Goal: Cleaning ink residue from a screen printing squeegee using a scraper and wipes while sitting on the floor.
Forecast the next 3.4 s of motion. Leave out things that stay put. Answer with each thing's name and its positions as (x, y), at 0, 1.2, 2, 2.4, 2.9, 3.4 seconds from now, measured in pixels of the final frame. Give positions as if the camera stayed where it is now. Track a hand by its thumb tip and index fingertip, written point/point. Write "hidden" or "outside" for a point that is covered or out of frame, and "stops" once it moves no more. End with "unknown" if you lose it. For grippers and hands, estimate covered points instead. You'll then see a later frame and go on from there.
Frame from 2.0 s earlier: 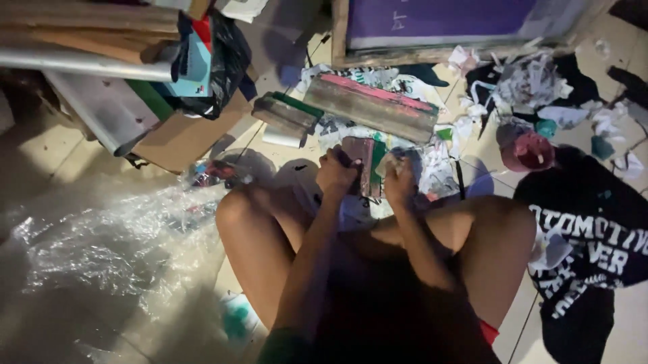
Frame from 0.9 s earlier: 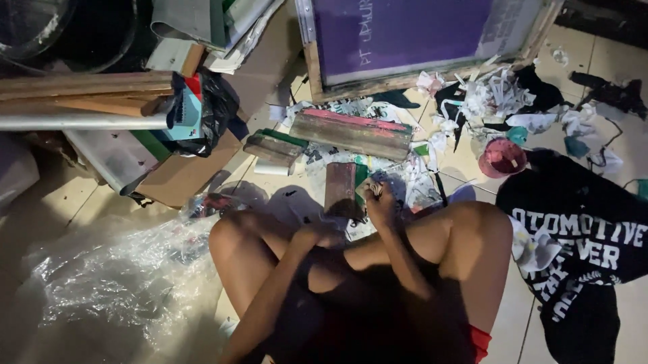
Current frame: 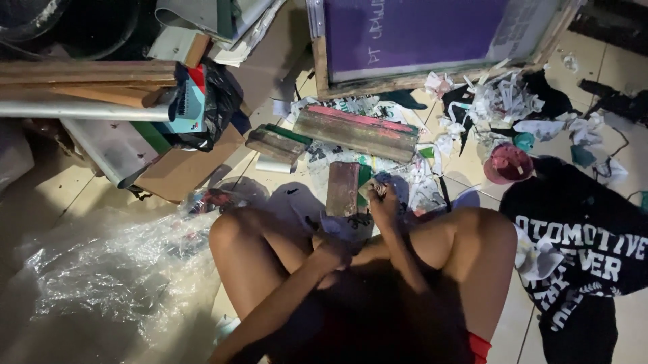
left hand: (343, 257)/(339, 254) (368, 254)/(356, 247) (353, 234)/(337, 230) (356, 240)/(355, 232) (323, 229)/(327, 231) (329, 237)/(317, 233)
right hand: (375, 188)/(380, 196) (371, 189)/(384, 182) (370, 187)/(387, 180) (369, 189)/(387, 181) (373, 190)/(376, 185) (371, 189)/(376, 180)

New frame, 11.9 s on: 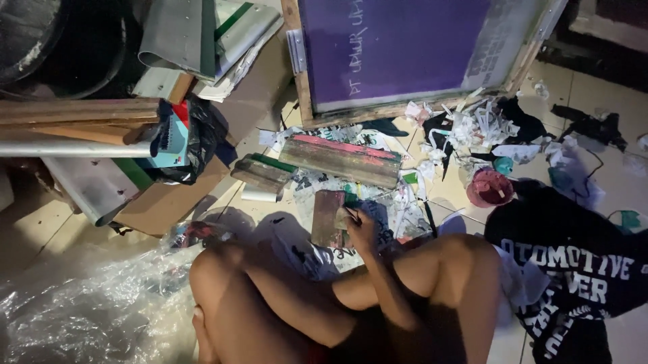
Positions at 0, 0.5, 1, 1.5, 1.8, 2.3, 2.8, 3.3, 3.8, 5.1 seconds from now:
small wooden squeegee with green blade: (331, 218) (331, 218) (331, 218) (331, 218) (339, 218) (343, 211) (338, 203) (350, 218) (348, 215) (356, 204)
crumpled ink-stained wiping rag: (347, 217) (347, 217) (347, 217) (359, 210) (377, 210) (375, 189) (385, 186) (376, 191) (378, 192) (389, 189)
right hand: (347, 217)/(348, 207) (349, 217)/(349, 206) (350, 216)/(350, 206) (360, 208)/(363, 200) (377, 210)/(383, 206) (374, 189)/(376, 194) (384, 172)/(384, 175) (370, 182)/(377, 179) (378, 188)/(382, 184) (383, 182)/(389, 186)

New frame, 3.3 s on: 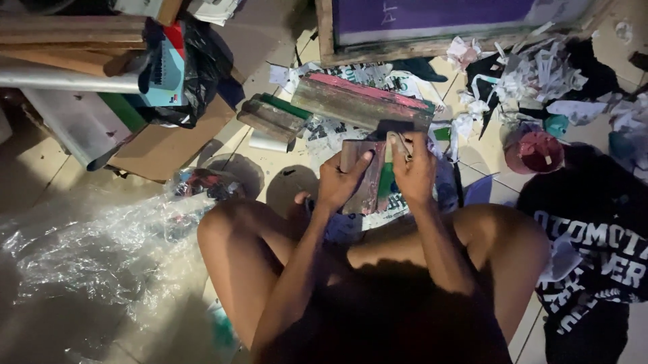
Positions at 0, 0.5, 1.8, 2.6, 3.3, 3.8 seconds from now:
small wooden squeegee with green blade: (366, 177) (363, 174) (375, 164) (382, 166) (378, 167) (375, 165)
crumpled ink-stained wiping rag: (399, 150) (401, 150) (414, 148) (421, 148) (432, 146) (426, 147)
left hand: (366, 159)/(359, 168) (362, 156)/(354, 169) (384, 171)/(363, 174) (385, 173)/(369, 169) (381, 179)/(363, 175) (380, 176)/(358, 174)
right hand: (394, 138)/(402, 135) (401, 145)/(406, 141) (408, 140)/(415, 144) (414, 139)/(420, 143) (429, 141)/(432, 145) (420, 135)/(422, 140)

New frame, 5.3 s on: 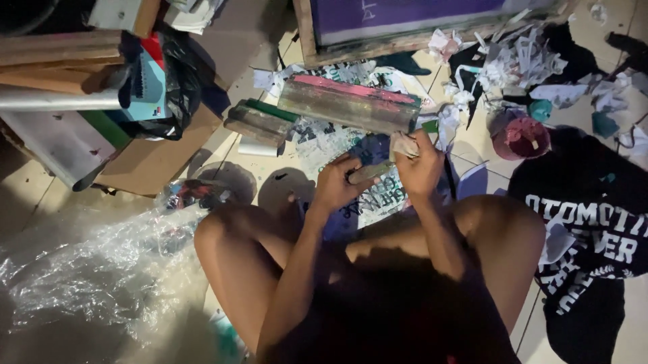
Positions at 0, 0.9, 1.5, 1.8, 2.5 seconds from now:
small wooden squeegee with green blade: (371, 171) (370, 170) (350, 170) (344, 171) (344, 174)
crumpled ink-stained wiping rag: (404, 147) (401, 149) (428, 137) (374, 165) (374, 168)
left hand: (378, 180)/(355, 177) (374, 181)/(355, 180) (352, 164)/(338, 164) (342, 169)/(312, 154) (523, 212)/(514, 222)
right hand: (400, 145)/(407, 145) (405, 144)/(404, 147) (418, 126)/(426, 132) (364, 165)/(373, 167) (364, 166)/(371, 155)

